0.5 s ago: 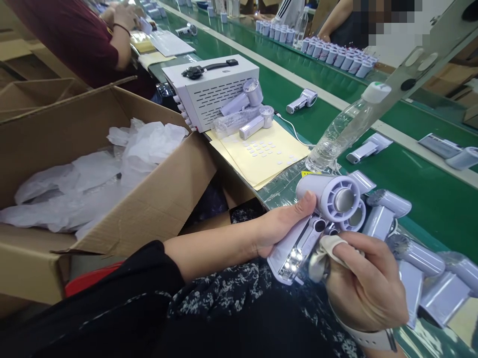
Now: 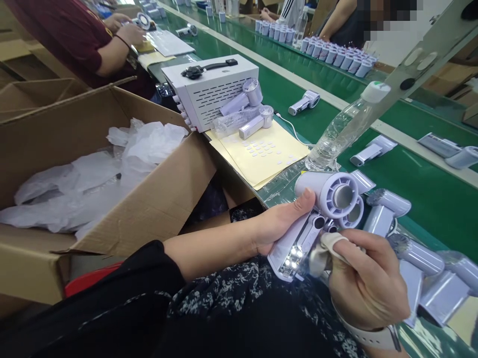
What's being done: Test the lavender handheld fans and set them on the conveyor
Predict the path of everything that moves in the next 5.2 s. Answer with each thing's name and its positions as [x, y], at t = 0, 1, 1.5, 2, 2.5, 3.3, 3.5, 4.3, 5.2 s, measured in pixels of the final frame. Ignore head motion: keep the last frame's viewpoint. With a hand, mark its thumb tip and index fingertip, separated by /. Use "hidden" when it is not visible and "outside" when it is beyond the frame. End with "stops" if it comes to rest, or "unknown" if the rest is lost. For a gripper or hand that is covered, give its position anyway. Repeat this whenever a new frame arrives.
lavender handheld fan: [317, 213] [318, 214] [319, 216] [317, 215] [316, 215] [313, 213] [313, 214] [305, 197] [265, 177]
lavender handheld fan: [342, 223] [341, 227] [343, 229] [342, 227] [341, 227] [337, 223] [338, 224] [326, 206] [296, 167]
off-white wiping cloth: [326, 253] [325, 255] [328, 257] [323, 252] [322, 253] [316, 257] [315, 256] [346, 235] [312, 189]
left hand: [305, 186]/[327, 229] [312, 187]/[335, 230] [313, 189]/[324, 232] [313, 188]/[320, 232] [309, 188]/[318, 233] [306, 181]/[319, 228] [306, 181]/[317, 226] [297, 167]/[323, 202] [267, 192]/[282, 188]
right hand: [337, 244]/[325, 248] [328, 253]/[314, 247] [329, 252]/[316, 247] [325, 253]/[310, 251] [327, 254]/[311, 251] [321, 252]/[311, 247] [325, 252]/[312, 245] [363, 221]/[363, 210] [294, 186]/[303, 157]

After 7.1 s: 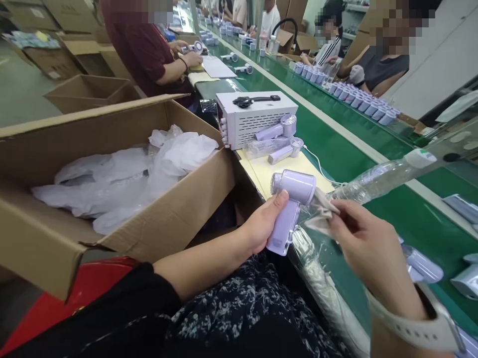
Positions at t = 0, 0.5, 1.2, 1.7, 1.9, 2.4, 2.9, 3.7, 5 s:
lavender handheld fan: [288, 204] [305, 206] [331, 228] [407, 280] [404, 287] [387, 271] [378, 266] [364, 254] [366, 273]
lavender handheld fan: hidden hidden [404, 266] outside outside [454, 326] [449, 328] [438, 319] [403, 302]
off-white wiping cloth: [321, 211] [295, 254] [334, 236] [366, 222] stops
left hand: [288, 189]/[300, 201] [313, 195]/[312, 210] [342, 249]/[342, 234] [425, 334]/[412, 287] [426, 338]/[404, 287] [403, 321]/[388, 277] [395, 313]/[380, 273] [381, 285]/[365, 260] [362, 246]/[370, 285]
right hand: [322, 210]/[316, 206] [299, 258]/[289, 260] [351, 274]/[347, 254] outside/[449, 343] outside/[438, 332] [441, 344]/[416, 312] [430, 343]/[411, 311] [431, 329]/[405, 306] [425, 310]/[386, 276]

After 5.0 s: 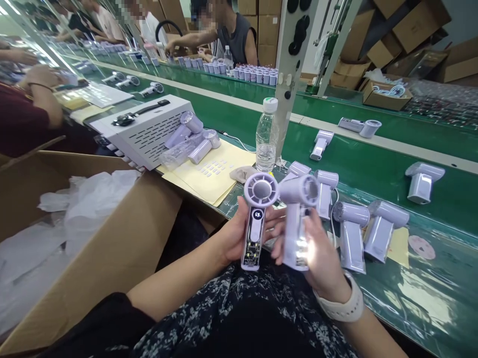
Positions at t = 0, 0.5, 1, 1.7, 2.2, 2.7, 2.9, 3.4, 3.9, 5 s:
lavender handheld fan: [257, 214] [205, 214] [219, 212] [203, 211] [236, 201] [315, 226] [328, 224] [313, 217] [312, 216] [283, 212]
lavender handheld fan: [298, 217] [225, 210] [231, 216] [223, 210] [274, 196] [360, 247] [373, 249] [367, 243] [352, 234] [452, 266]
off-white wiping cloth: [242, 175] [244, 184] [246, 191] [255, 215] [254, 197] [253, 186] stops
left hand: [240, 196]/[270, 220] [182, 197]/[218, 218] [199, 195]/[237, 218] [178, 193]/[216, 223] [231, 196]/[259, 195] [310, 214]/[333, 210] [331, 222]/[343, 215] [316, 203]/[323, 216] [316, 221]/[314, 199] [288, 196]/[270, 161]
right hand: [304, 214]/[289, 205] [244, 179]/[242, 186] [236, 188]/[229, 192] [237, 190]/[246, 200] [261, 209]/[259, 200] [381, 251]/[345, 227] [388, 251]/[354, 229] [379, 230]/[357, 241] [364, 222]/[347, 209] [474, 269]/[425, 233]

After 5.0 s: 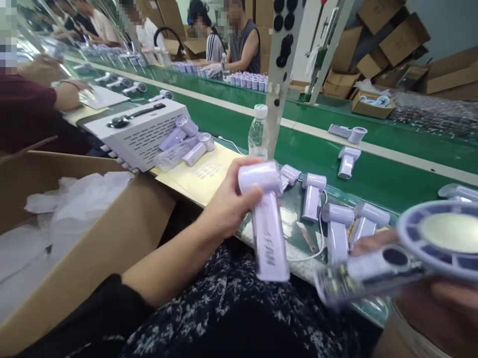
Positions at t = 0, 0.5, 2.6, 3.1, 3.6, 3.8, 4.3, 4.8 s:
lavender handheld fan: [266, 214] [276, 241] hidden hidden hidden hidden hidden hidden
lavender handheld fan: [407, 259] [311, 247] hidden hidden hidden hidden hidden hidden
lavender handheld fan: [457, 194] hidden hidden [364, 198] [295, 198] [266, 198] [233, 191] [250, 186]
lavender handheld fan: [347, 161] [347, 161] hidden hidden hidden [274, 199] [249, 186] [267, 177]
white charging cable: hidden hidden [315, 254] [315, 254] [315, 254] [315, 254] [323, 244] [317, 237]
left hand: [268, 199]/[257, 168] [276, 202]/[282, 191] [243, 188]/[239, 196] [241, 182]/[242, 178] [256, 198]/[273, 208] [256, 198]/[274, 191] [212, 178]/[250, 191] [226, 171]/[262, 192]
right hand: [421, 260]/[388, 231] [320, 226]/[301, 214] unknown

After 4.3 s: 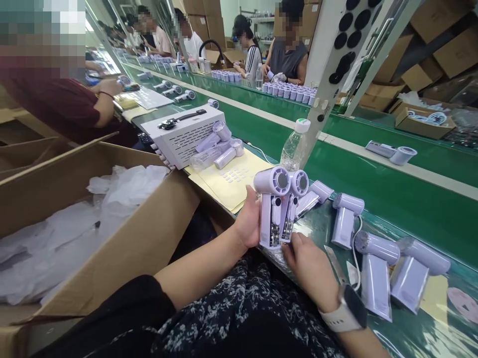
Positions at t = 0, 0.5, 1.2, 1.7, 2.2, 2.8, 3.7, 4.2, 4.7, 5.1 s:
lavender handheld fan: [270, 201] [293, 200] [289, 201] [288, 209] [302, 184] [309, 214] [301, 210] [306, 216] [306, 218] [304, 223]
lavender handheld fan: [294, 201] [324, 197] [315, 193] [324, 199] [351, 217] [381, 236] [370, 239] [372, 241] [370, 243] [378, 248]
white charging cable: [357, 273] [354, 265] [343, 262] [346, 261] hidden hidden hidden hidden hidden hidden
left hand: [251, 184]/[285, 202] [272, 182]/[301, 207] [265, 184]/[295, 206] [266, 198]/[296, 216] [302, 235]/[302, 209] [323, 243]/[312, 222] [315, 229]/[305, 217] [319, 234]/[307, 223] [318, 235]/[309, 222] [314, 225]/[307, 224]
right hand: [283, 241]/[292, 249] [296, 251]/[292, 268] [304, 250]/[296, 264] [313, 241]/[303, 265] unknown

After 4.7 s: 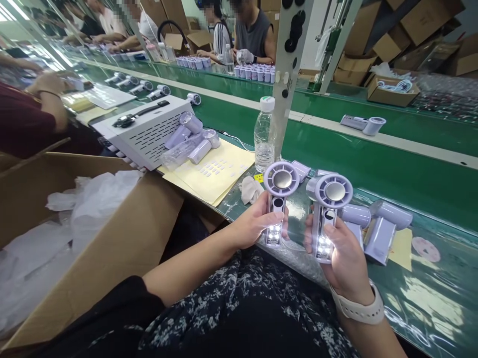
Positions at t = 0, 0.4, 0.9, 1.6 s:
lavender handheld fan: [278, 199] [277, 205] [298, 211] [287, 216]
lavender handheld fan: [328, 212] [328, 214] [340, 226] [333, 230]
left hand: [287, 213]/[283, 203] [284, 204]/[283, 205] [291, 218]/[290, 205] [284, 205]/[303, 223]
right hand: [321, 219]/[313, 217] [330, 219]/[315, 216] [350, 224]/[329, 216] [343, 219]/[324, 221]

